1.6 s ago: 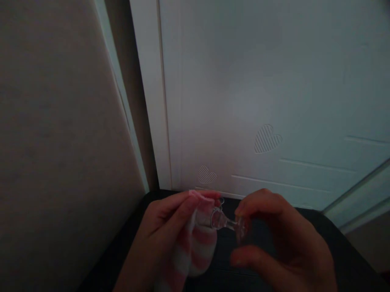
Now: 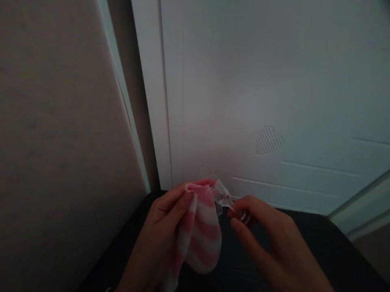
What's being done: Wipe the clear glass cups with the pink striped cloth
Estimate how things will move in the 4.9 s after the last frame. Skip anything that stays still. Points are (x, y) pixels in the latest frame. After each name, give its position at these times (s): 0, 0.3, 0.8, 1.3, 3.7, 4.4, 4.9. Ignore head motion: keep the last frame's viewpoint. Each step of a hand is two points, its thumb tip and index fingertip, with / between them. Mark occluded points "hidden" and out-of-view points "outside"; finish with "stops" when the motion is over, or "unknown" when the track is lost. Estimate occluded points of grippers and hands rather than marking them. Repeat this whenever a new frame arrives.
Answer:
small clear stemmed glass: (227, 200) (229, 209) (221, 204) (221, 209) (210, 217) (210, 218) (215, 207)
pink and white striped cloth: (197, 231) (191, 224) (188, 228) (186, 237) (187, 239) (187, 241) (193, 221)
left hand: (196, 190)/(204, 181) (191, 187)/(196, 174) (196, 191)/(202, 182) (188, 189)/(197, 196) (195, 207)/(191, 196) (193, 211)/(196, 198) (214, 218)/(208, 192)
right hand: (235, 223)/(231, 229) (239, 221)/(238, 236) (228, 215)/(230, 231) (231, 218)/(234, 237) unknown

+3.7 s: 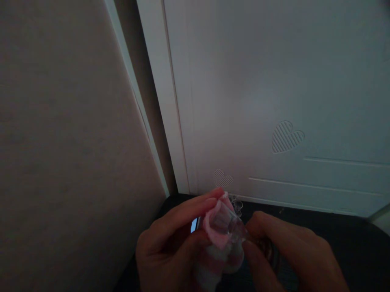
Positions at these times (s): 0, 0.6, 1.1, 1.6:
small clear stemmed glass: (236, 229) (235, 229) (238, 215) (237, 216)
pink and white striped cloth: (216, 251) (216, 253) (219, 232) (216, 236)
left hand: (218, 217)/(215, 207) (217, 221)/(219, 208) (239, 228)/(232, 203) (246, 241)/(232, 218)

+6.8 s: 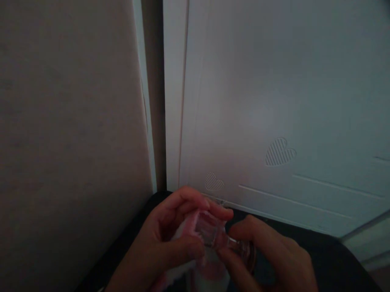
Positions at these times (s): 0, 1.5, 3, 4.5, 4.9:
small clear stemmed glass: (221, 238) (220, 229) (216, 218) stops
pink and white striped cloth: (199, 255) (206, 251) (202, 241) stops
left hand: (214, 245)/(209, 211) (213, 238)/(209, 208) (208, 227)/(203, 199) (208, 224)/(204, 197) (209, 221)/(205, 195)

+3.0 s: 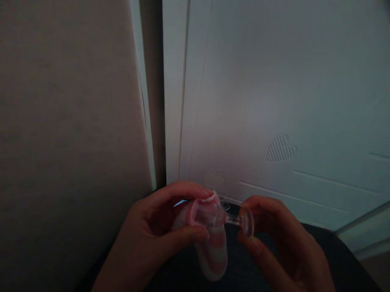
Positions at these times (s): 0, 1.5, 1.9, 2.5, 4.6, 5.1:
small clear stemmed glass: (221, 217) (222, 216) (221, 214) (222, 216) hidden (238, 233)
pink and white striped cloth: (207, 241) (205, 239) (205, 241) (209, 240) (202, 247) (211, 260)
left hand: (212, 226)/(208, 198) (213, 223)/(209, 196) (214, 220)/(209, 194) (215, 219)/(211, 196) (187, 187)/(200, 199) (221, 226)/(212, 205)

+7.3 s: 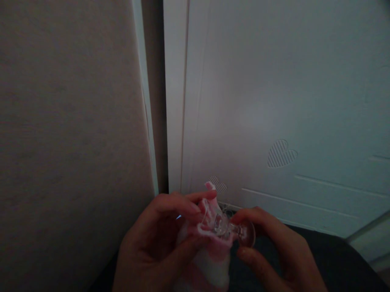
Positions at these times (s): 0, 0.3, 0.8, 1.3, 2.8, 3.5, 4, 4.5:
small clear stemmed glass: (224, 226) (222, 226) (224, 225) (226, 219) (227, 223) (226, 225) (228, 223) (231, 222)
pink and white striped cloth: (208, 253) (208, 257) (210, 255) (208, 249) (208, 257) (209, 261) (213, 260) (211, 257)
left hand: (211, 228)/(194, 219) (210, 227)/(193, 217) (205, 233)/(193, 220) (205, 222)/(195, 218) (203, 229)/(194, 229) (202, 225)/(194, 226) (210, 230)/(202, 226) (195, 228)/(191, 212)
right hand: (237, 245)/(236, 226) (235, 247)/(235, 227) (236, 248)/(236, 229) (238, 233)/(236, 220) (239, 245)/(239, 226) (240, 240)/(235, 231) (245, 235)/(239, 222) (242, 239)/(240, 224)

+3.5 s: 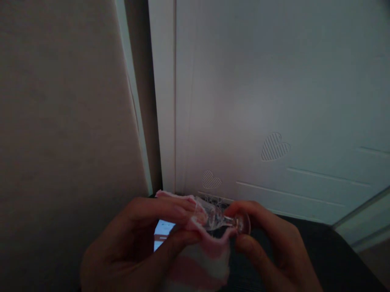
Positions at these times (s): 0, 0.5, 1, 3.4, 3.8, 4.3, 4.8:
small clear stemmed glass: (218, 218) (221, 216) (224, 215) (237, 224) (224, 213) (224, 213) (226, 218)
pink and white striped cloth: (200, 256) (204, 255) (203, 252) (208, 249) (208, 256) (213, 257) (212, 258)
left hand: (193, 220)/(183, 221) (202, 224)/(193, 221) (186, 223)/(181, 207) (205, 228)/(199, 220) (195, 229)/(184, 230) (192, 228)/(183, 216) (196, 224)/(189, 221)
right hand: (232, 233)/(228, 224) (238, 228)/(232, 215) (236, 232)/(233, 217) (264, 241)/(250, 225) (239, 226)/(235, 201) (237, 229)/(233, 210) (239, 238)/(239, 222)

